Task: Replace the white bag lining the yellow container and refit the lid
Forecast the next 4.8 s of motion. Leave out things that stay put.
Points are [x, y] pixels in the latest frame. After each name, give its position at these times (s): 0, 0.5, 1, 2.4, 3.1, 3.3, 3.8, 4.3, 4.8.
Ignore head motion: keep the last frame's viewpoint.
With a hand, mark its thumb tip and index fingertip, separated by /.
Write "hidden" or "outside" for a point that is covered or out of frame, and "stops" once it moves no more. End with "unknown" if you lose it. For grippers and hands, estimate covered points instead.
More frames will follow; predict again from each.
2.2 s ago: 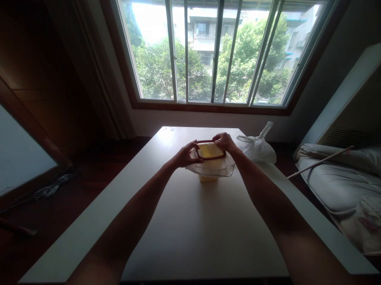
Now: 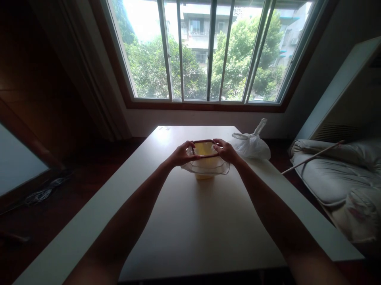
left hand: [199, 158]/[195, 149] [200, 160]/[195, 150] [201, 162]/[195, 150] [203, 161]/[195, 151] [201, 161]/[196, 151] [202, 160]/[196, 151] [197, 146]/[195, 143] stops

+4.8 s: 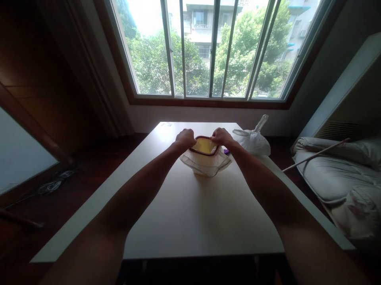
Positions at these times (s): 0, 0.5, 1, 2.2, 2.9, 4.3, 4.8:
left hand: [196, 141]/[193, 140] [195, 140]/[193, 139] [196, 138]/[192, 137] [197, 139]/[194, 138] [198, 139]/[194, 138] [199, 139]/[194, 138] [201, 135]/[197, 137]

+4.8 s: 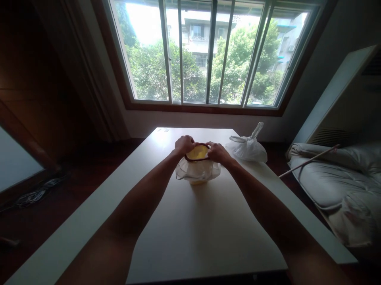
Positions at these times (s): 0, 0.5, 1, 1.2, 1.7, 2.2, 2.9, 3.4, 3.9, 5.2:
left hand: [198, 143]/[194, 145] [194, 147]/[192, 141] [198, 146]/[197, 141] [198, 148]/[198, 144] [198, 152]/[197, 146] [200, 154]/[198, 146] [202, 155]/[203, 146] [202, 153]/[203, 145] [195, 140]/[197, 137] [195, 144]/[197, 140]

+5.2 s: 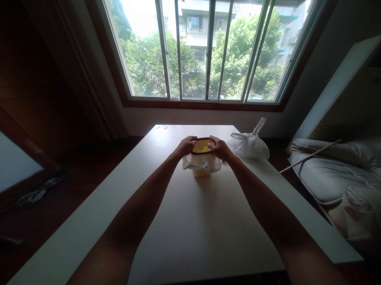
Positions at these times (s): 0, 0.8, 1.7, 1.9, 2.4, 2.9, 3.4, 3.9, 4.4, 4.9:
brown ring lid: [202, 146] [203, 146] [202, 146] [202, 147] [204, 139] [203, 145] [204, 148] stops
left hand: [195, 142]/[197, 137] [192, 143]/[194, 138] [190, 144]/[191, 141] [190, 148]/[189, 148] [192, 136]/[189, 134] [192, 143]/[193, 141] [193, 145]/[195, 143] [193, 146]/[195, 144] stops
right hand: [208, 144]/[207, 137] [212, 145]/[210, 136] [213, 145]/[208, 136] [213, 143]/[209, 138] [216, 137]/[215, 130] [215, 148]/[213, 152] [216, 151]/[215, 154] [217, 148]/[215, 144] [216, 150]/[213, 150] [216, 151]/[213, 148]

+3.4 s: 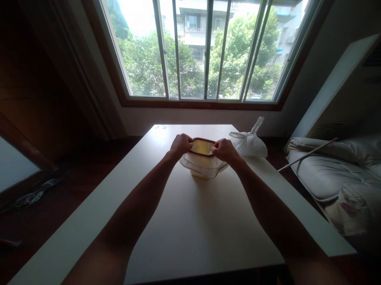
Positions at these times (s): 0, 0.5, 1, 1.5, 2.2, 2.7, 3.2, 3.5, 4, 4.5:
brown ring lid: [202, 147] [204, 147] [203, 148] [203, 149] [204, 149] [202, 146] [203, 144] [205, 143] [210, 140] [221, 136]
yellow container: [202, 163] [202, 163] [202, 163] [202, 163] [203, 164] [202, 161] [203, 158] [205, 157] [209, 152] [219, 148]
white liner bag: [204, 162] [204, 162] [204, 162] [204, 162] [205, 164] [202, 162] [202, 158] [205, 156] [207, 149] [217, 143]
left hand: [192, 145]/[194, 142] [192, 145]/[194, 143] [192, 145]/[194, 145] [193, 146]/[195, 145] [197, 149]/[197, 147] [197, 140]/[193, 135] [199, 149]/[194, 141] [201, 147]/[197, 140] [199, 152]/[195, 143] [193, 156]/[191, 150]
right hand: [214, 149]/[213, 153] [215, 147]/[214, 143] [214, 148]/[212, 148] [215, 150]/[212, 147] [214, 147]/[208, 141] [206, 158]/[207, 153] [204, 155]/[207, 152] [204, 155]/[209, 150] [209, 149]/[214, 146] [218, 145]/[224, 141]

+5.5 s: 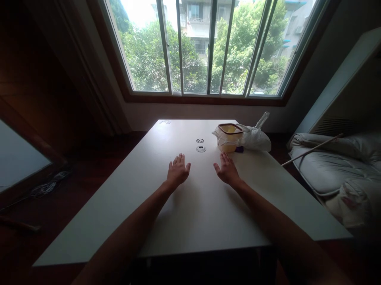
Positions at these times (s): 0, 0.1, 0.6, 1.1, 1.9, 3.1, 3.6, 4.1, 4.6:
brown ring lid: [230, 129] [230, 129] [230, 129] [230, 129] [230, 129] [213, 133] [196, 137] [224, 128] [222, 138]
yellow container: [229, 140] [229, 140] [229, 140] [229, 140] [229, 140] [215, 149] [196, 156] stops
white liner bag: [227, 136] [227, 136] [227, 136] [227, 136] [227, 136] [209, 141] [194, 149] [200, 142] [198, 142]
left hand: [189, 163]/[185, 155] [189, 167]/[185, 159] [189, 173]/[184, 165] [191, 174]/[185, 165] [191, 175]/[185, 166] [205, 157]/[196, 144] [199, 163]/[188, 143] [196, 167]/[184, 145] [195, 167]/[183, 147]
right hand: [215, 164]/[220, 155] [215, 167]/[220, 158] [215, 173]/[220, 164] [215, 173]/[220, 164] [214, 173]/[220, 165] [215, 135]/[214, 136] [203, 143]/[202, 144] [222, 133]/[221, 132] unknown

